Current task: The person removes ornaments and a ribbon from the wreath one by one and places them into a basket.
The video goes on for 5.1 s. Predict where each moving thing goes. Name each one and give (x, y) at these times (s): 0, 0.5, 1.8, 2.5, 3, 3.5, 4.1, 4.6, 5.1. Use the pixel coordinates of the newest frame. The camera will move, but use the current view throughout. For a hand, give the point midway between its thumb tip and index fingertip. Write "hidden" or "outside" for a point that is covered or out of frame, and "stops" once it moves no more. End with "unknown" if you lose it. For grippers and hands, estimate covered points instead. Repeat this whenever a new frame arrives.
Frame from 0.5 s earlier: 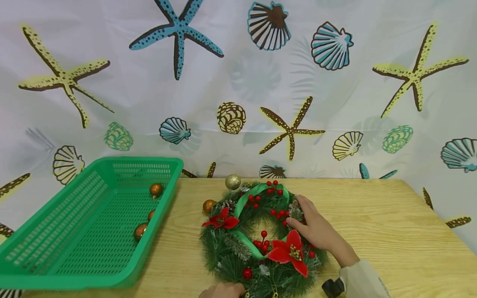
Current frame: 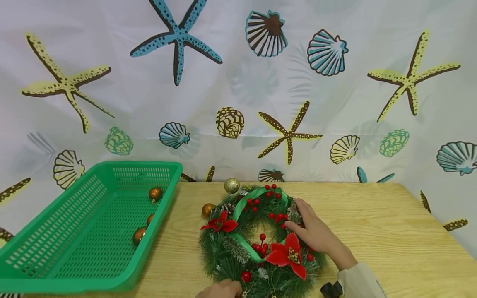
small shiny pale gold ball ornament: hidden (230, 287) (163, 234) (124, 229) (115, 233) (125, 269) stops

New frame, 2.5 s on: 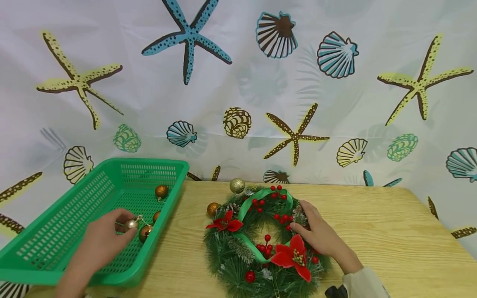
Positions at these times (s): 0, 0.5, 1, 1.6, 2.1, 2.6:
small shiny pale gold ball ornament: (131, 225) (123, 229) (132, 264) stops
left hand: (136, 216) (128, 219) (130, 218) (146, 214) (162, 216) (196, 233)

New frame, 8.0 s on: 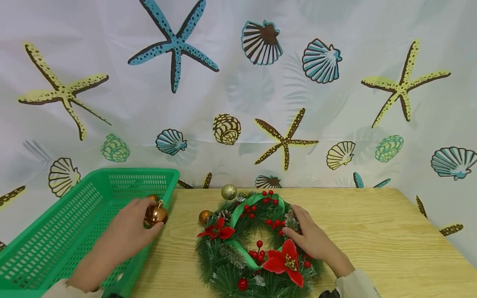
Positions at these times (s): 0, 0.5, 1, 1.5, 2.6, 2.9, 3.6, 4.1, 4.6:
large shiny copper ball ornament: (156, 215) (142, 202) (134, 200) (132, 205) hidden hidden (110, 200) stops
left hand: (157, 209) (144, 198) (137, 197) (134, 203) (134, 205) (135, 201) (160, 183) (186, 180) (196, 191)

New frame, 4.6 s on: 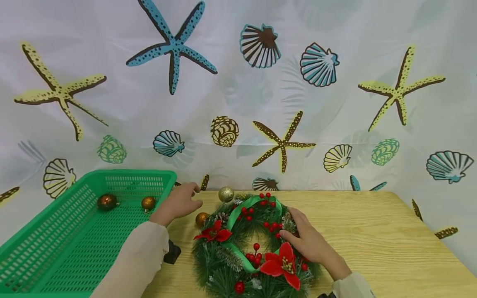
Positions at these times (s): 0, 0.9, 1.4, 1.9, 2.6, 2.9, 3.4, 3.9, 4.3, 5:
orange glitter ball ornament: (202, 220) (202, 220) (201, 218) (200, 218) (201, 217) (201, 214) (204, 205) (203, 199) (203, 191) (185, 182)
left hand: (193, 193) (194, 206) (195, 210) (195, 211) (195, 210) (195, 207) (199, 199) (197, 193) (196, 186) (180, 177)

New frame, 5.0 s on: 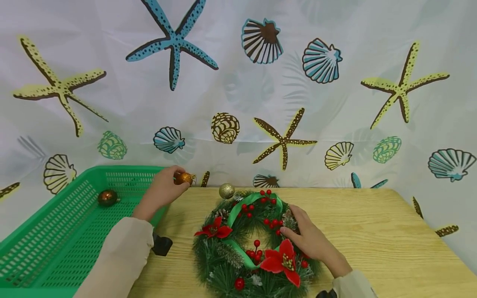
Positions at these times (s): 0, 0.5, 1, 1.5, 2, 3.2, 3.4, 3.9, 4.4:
orange glitter ball ornament: (186, 179) (160, 181) (141, 183) (128, 195) (126, 201) (147, 210) stops
left hand: (181, 174) (161, 177) (143, 180) (129, 190) (126, 194) (130, 191) (134, 187) (149, 177) (171, 170)

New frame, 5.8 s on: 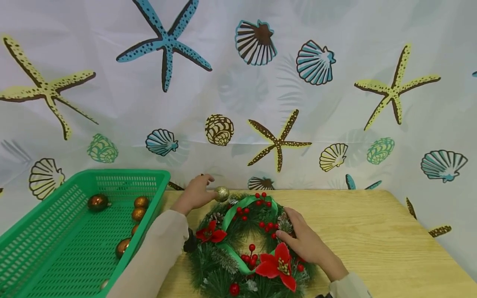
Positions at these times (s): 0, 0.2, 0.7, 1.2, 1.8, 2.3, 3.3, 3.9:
gold glitter ball ornament: (221, 194) (221, 194) (221, 194) (221, 197) (219, 193) (218, 184) (201, 181) (174, 180)
left hand: (208, 182) (211, 182) (213, 186) (214, 190) (212, 186) (211, 180) (194, 175) (171, 175)

